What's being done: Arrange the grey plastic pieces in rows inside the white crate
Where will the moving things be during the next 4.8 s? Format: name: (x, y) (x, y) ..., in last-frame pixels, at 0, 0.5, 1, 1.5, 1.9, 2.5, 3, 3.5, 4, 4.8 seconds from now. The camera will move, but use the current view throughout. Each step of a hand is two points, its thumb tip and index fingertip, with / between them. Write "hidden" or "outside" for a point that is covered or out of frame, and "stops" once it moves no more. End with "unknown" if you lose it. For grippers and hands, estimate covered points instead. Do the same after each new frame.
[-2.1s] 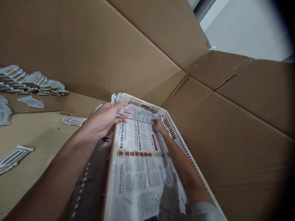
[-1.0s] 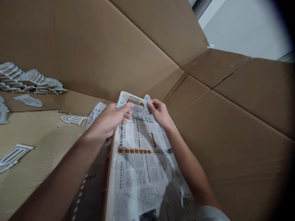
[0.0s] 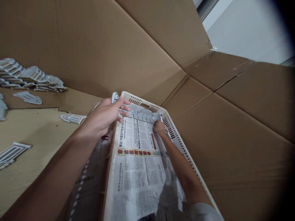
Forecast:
grey arch-shaped plastic piece: (115, 98) (115, 97) (114, 97) (116, 97) (115, 97) (109, 95) (112, 97) (114, 102) (116, 101) (125, 120)
left hand: (124, 99)/(130, 105) (124, 99)/(130, 104) (123, 98)/(129, 104) (125, 98)/(130, 105) (125, 97)/(129, 105) (121, 100)/(120, 101) (121, 104)/(119, 102) (121, 100)/(121, 104) (121, 103)/(121, 102) (111, 93)/(115, 92)
right hand: (155, 125)/(154, 123) (157, 125)/(155, 123) (156, 123)/(154, 122) (156, 124)/(155, 122) (155, 126)/(152, 120) (149, 124)/(147, 117) (146, 123)/(142, 115) (138, 123)/(131, 114) (128, 121)/(121, 113) (126, 119)/(126, 120)

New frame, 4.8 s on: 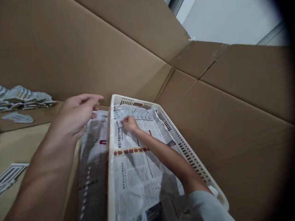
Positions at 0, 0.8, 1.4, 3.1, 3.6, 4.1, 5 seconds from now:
grey arch-shaped plastic piece: (121, 123) (116, 125) (116, 124) hidden hidden hidden (117, 117)
grey arch-shaped plastic piece: hidden hidden hidden hidden hidden (59, 104) (126, 119)
small stack of grey plastic pieces: hidden hidden hidden hidden hidden (57, 117) (83, 96)
left hand: (99, 99)/(103, 98) (107, 103)/(109, 100) (104, 101)/(107, 100) outside outside (54, 101)/(51, 98) (90, 96)/(89, 92)
right hand: (122, 122)/(122, 122) (115, 129)/(115, 120) (114, 130)/(115, 120) unknown

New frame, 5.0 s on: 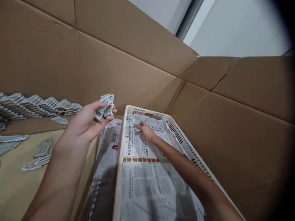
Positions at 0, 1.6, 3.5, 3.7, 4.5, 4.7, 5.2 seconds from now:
grey arch-shaped plastic piece: (137, 127) (132, 131) stops
small stack of grey plastic pieces: (106, 106) (104, 106) (110, 108) (110, 107) (114, 109) stops
left hand: (110, 106)/(110, 103) (108, 107)/(108, 100) (115, 108)/(113, 103) (115, 108)/(114, 103) (118, 110)/(117, 104) stops
right hand: (140, 131)/(134, 126) (131, 137)/(130, 129) (131, 137)/(130, 132) (128, 137)/(128, 132) (128, 137)/(127, 130) (132, 135)/(130, 131) (133, 134)/(132, 132)

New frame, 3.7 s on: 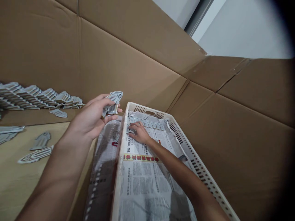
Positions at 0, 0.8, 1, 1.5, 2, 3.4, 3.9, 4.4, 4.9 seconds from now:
small stack of grey plastic pieces: (112, 103) (116, 105) (116, 105) (117, 105) (129, 110) (122, 112) stops
grey arch-shaped plastic piece: hidden hidden hidden hidden (138, 106) (138, 128) stops
left hand: (118, 103)/(117, 98) (121, 106)/(120, 99) (120, 106)/(120, 100) (122, 107)/(122, 101) (135, 117)/(134, 110) (130, 115)/(130, 107) (130, 115)/(130, 107) (129, 115)/(131, 107) (125, 115)/(125, 102)
right hand: (128, 134)/(128, 130) (128, 134)/(127, 127) (132, 132)/(130, 129) (133, 131)/(132, 129) (140, 104)/(140, 104) (138, 131)/(137, 130) (139, 131)/(138, 131) stops

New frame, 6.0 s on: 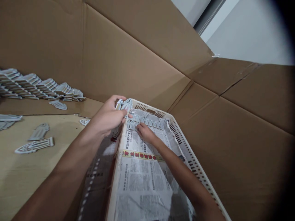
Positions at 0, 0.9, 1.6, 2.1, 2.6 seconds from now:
small stack of grey plastic pieces: (125, 107) (129, 108) (136, 116) (138, 117) (149, 123)
left hand: (129, 113)/(127, 100) (134, 110)/(136, 114) (139, 115)/(138, 121) (138, 116)/(138, 112) (135, 111)/(136, 109)
right hand: (138, 130)/(137, 131) (145, 127)/(146, 130) (144, 127)/(144, 131) (144, 116)/(143, 121) (148, 123)/(151, 126)

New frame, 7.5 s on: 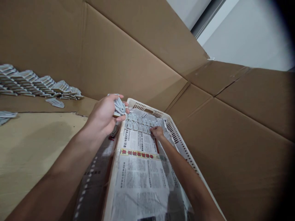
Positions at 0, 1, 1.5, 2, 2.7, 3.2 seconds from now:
grey arch-shaped plastic piece: (119, 107) (159, 119) (156, 131) stops
grey arch-shaped plastic piece: (118, 109) (125, 104) (129, 106) (136, 115) (146, 119) (161, 130)
left hand: (121, 98)/(123, 96) (129, 110)/(126, 100) (130, 108)/(132, 110) (139, 114)/(139, 116) (142, 117)/(140, 116) (135, 111)/(134, 107)
right hand: (150, 130)/(151, 132) (156, 119)/(161, 122) (155, 131)/(156, 132) (154, 130)/(156, 132) (149, 119)/(149, 121) (158, 131)/(160, 133)

